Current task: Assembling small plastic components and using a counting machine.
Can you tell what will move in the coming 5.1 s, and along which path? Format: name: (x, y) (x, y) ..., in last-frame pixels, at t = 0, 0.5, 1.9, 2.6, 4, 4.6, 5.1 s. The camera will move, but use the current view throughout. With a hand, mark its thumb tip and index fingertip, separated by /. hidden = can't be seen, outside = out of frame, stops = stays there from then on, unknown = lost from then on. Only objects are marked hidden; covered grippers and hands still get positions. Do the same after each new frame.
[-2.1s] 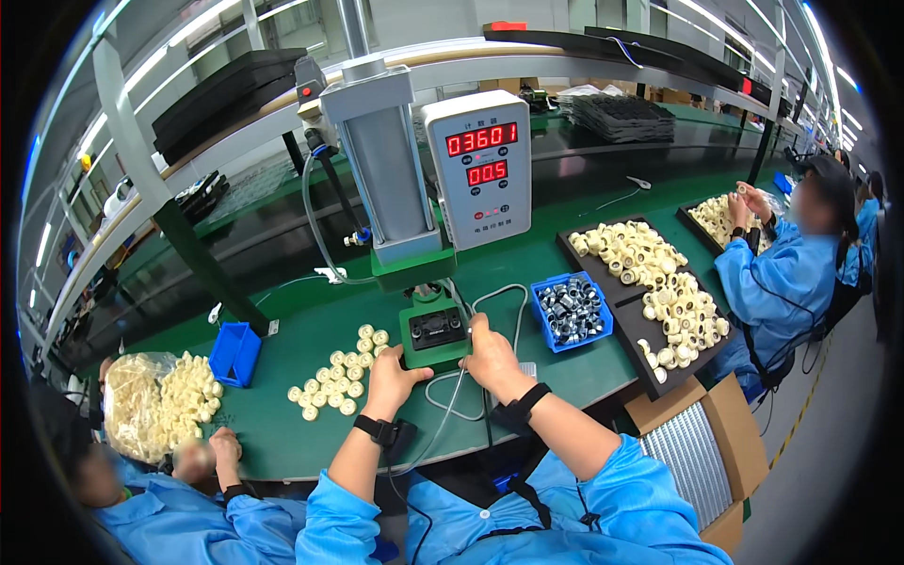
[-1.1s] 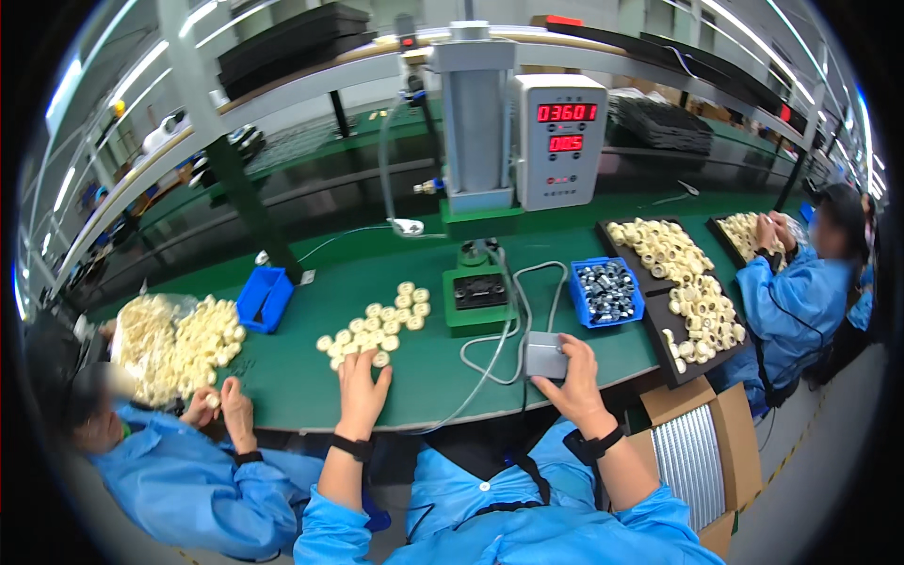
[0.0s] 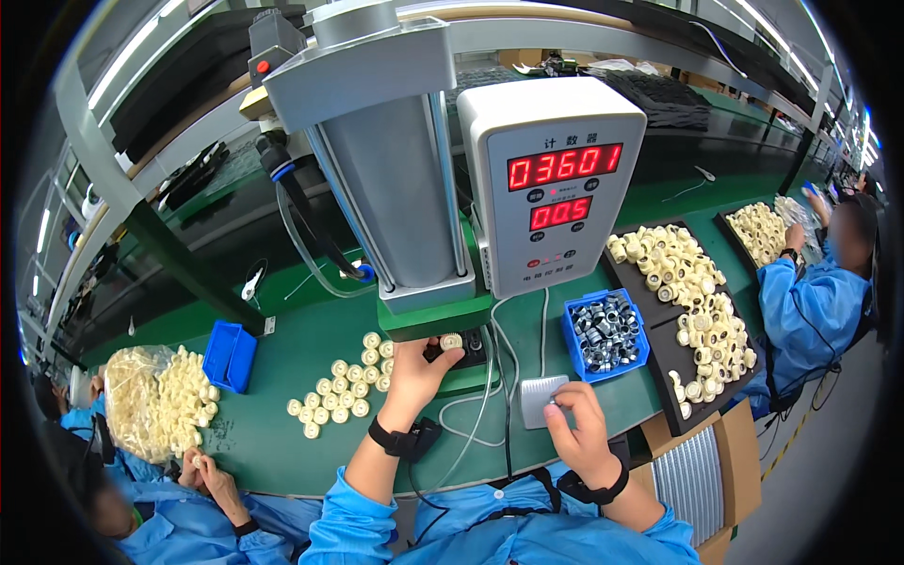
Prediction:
cream plastic cap: (451, 342) (448, 343) (448, 345) (448, 345) hidden (688, 341) (668, 344)
cream plastic cap: (368, 379) (368, 379) (368, 379) (368, 379) (391, 384) (444, 347) (446, 342)
small metal ring: (552, 401) (508, 388) hidden hidden hidden hidden hidden
left hand: (459, 356)/(447, 336) (455, 358)/(450, 333) (402, 339)/(398, 329) (352, 445)/(353, 441) (397, 398)/(387, 379) (449, 362)/(442, 337) (454, 355)/(450, 327)
right hand: (543, 412)/(554, 401) (498, 402)/(526, 356) (536, 393)/(537, 371) (591, 373)/(595, 360) (434, 335)/(462, 282) (673, 343)/(698, 326) (551, 382)/(558, 375)

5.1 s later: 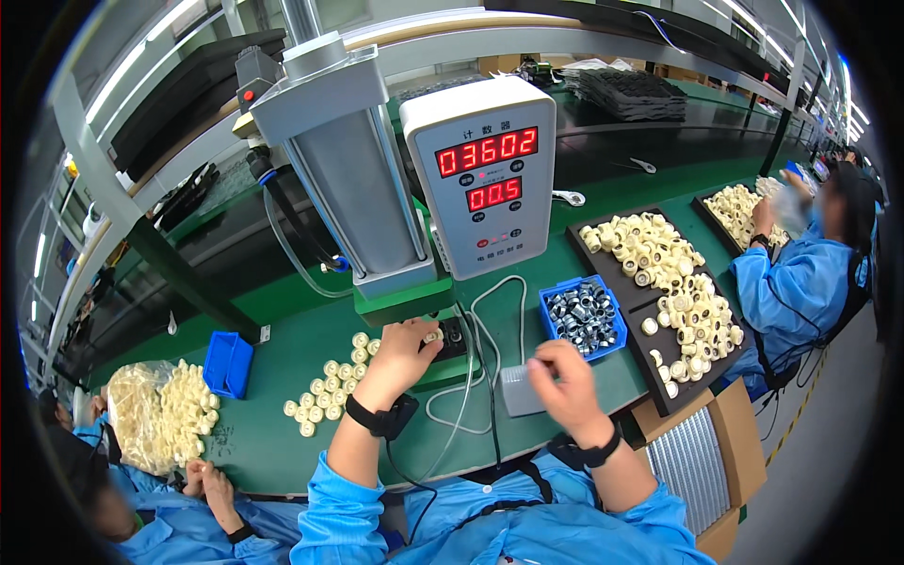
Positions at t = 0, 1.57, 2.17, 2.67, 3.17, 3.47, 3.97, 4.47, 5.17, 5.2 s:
cream plastic cap: (431, 336) (429, 323) (429, 323) (429, 323) (423, 317) (438, 317) (499, 340) hidden hidden hidden
small metal ring: hidden hidden (615, 304) (502, 327) (511, 321) (517, 317) (525, 311) (551, 337) (584, 372) (579, 372)
left hand: (439, 348)/(434, 323) (337, 452)/(336, 446) (349, 448)/(347, 442) (434, 362)/(423, 336) (447, 352)/(433, 324) (445, 352)/(432, 323) (433, 352)/(429, 339) (406, 352)/(402, 350) (381, 374)/(385, 363) (382, 374)/(386, 363)
right hand: (531, 367)/(537, 360) (528, 387)/(533, 367) (602, 308)/(607, 309) (497, 351)/(498, 325) (425, 323)/(447, 278) (443, 324)/(465, 277) (501, 354)/(525, 311) (672, 343)/(702, 318) (582, 377)/(583, 372) (577, 379)/(578, 373)

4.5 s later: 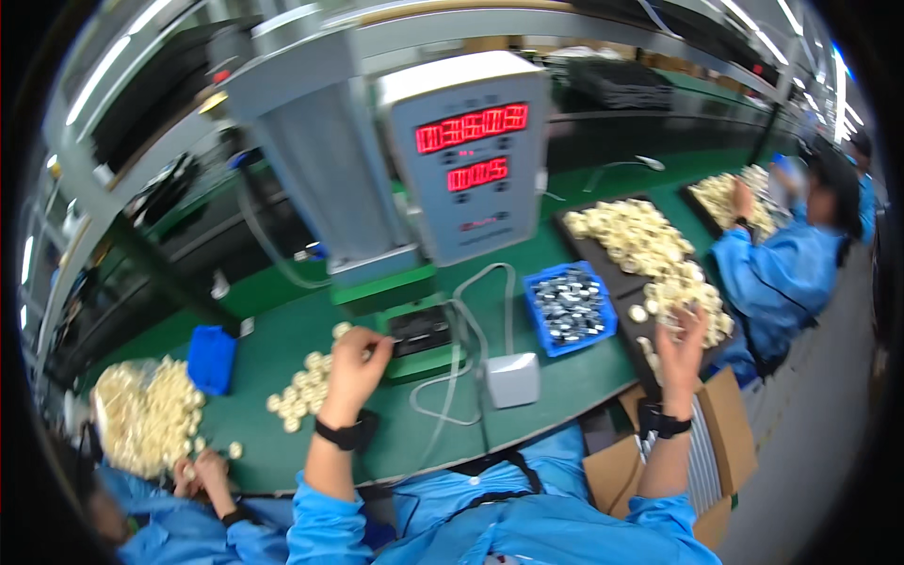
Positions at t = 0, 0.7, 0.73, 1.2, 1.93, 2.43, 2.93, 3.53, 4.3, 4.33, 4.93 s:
cream plastic cap: hidden hidden hidden (362, 356) (406, 325) (410, 329) (398, 331) (398, 331) (398, 331) (398, 331) (426, 341)
small metal ring: (532, 325) (568, 360) (563, 361) (520, 379) (516, 390) (471, 380) (395, 315) hidden hidden hidden hidden
left hand: (384, 345)/(380, 343) (360, 368)/(364, 357) (361, 368)/(365, 357) (363, 366)/(365, 348) (415, 335)/(408, 315) (418, 334)/(417, 314) (369, 397)/(357, 371) (336, 448)/(335, 440) (340, 454)/(340, 449) stops
right hand: (657, 328)/(687, 303) (566, 365)/(567, 361) (561, 367)/(562, 362) (534, 380)/(514, 362) (522, 398)/(519, 377) (480, 386)/(467, 367) (408, 309)/(400, 303) (447, 352)/(437, 320) (456, 374)/(455, 345) (450, 369)/(450, 339) (420, 353)/(429, 328)

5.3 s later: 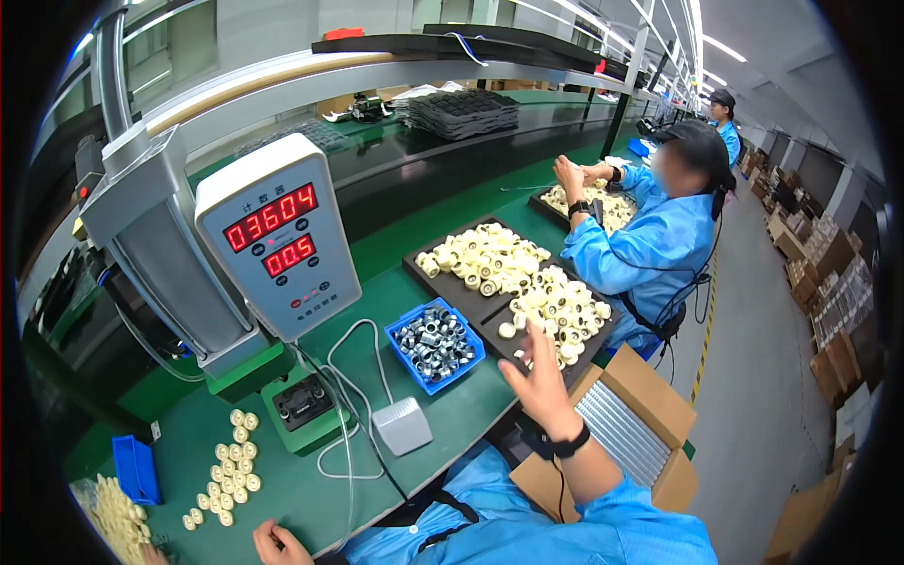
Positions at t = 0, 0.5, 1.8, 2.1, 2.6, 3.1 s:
left hand: (276, 528)/(272, 523) (267, 527)/(263, 523) (275, 520)/(271, 519) (284, 519)/(281, 516) (303, 519)/(298, 516) (344, 534)/(340, 531)
right hand: (503, 367)/(526, 330) (458, 448)/(459, 439) (526, 453)/(527, 444) (538, 467)/(544, 450) (566, 515)/(577, 487) (623, 531)/(621, 517)

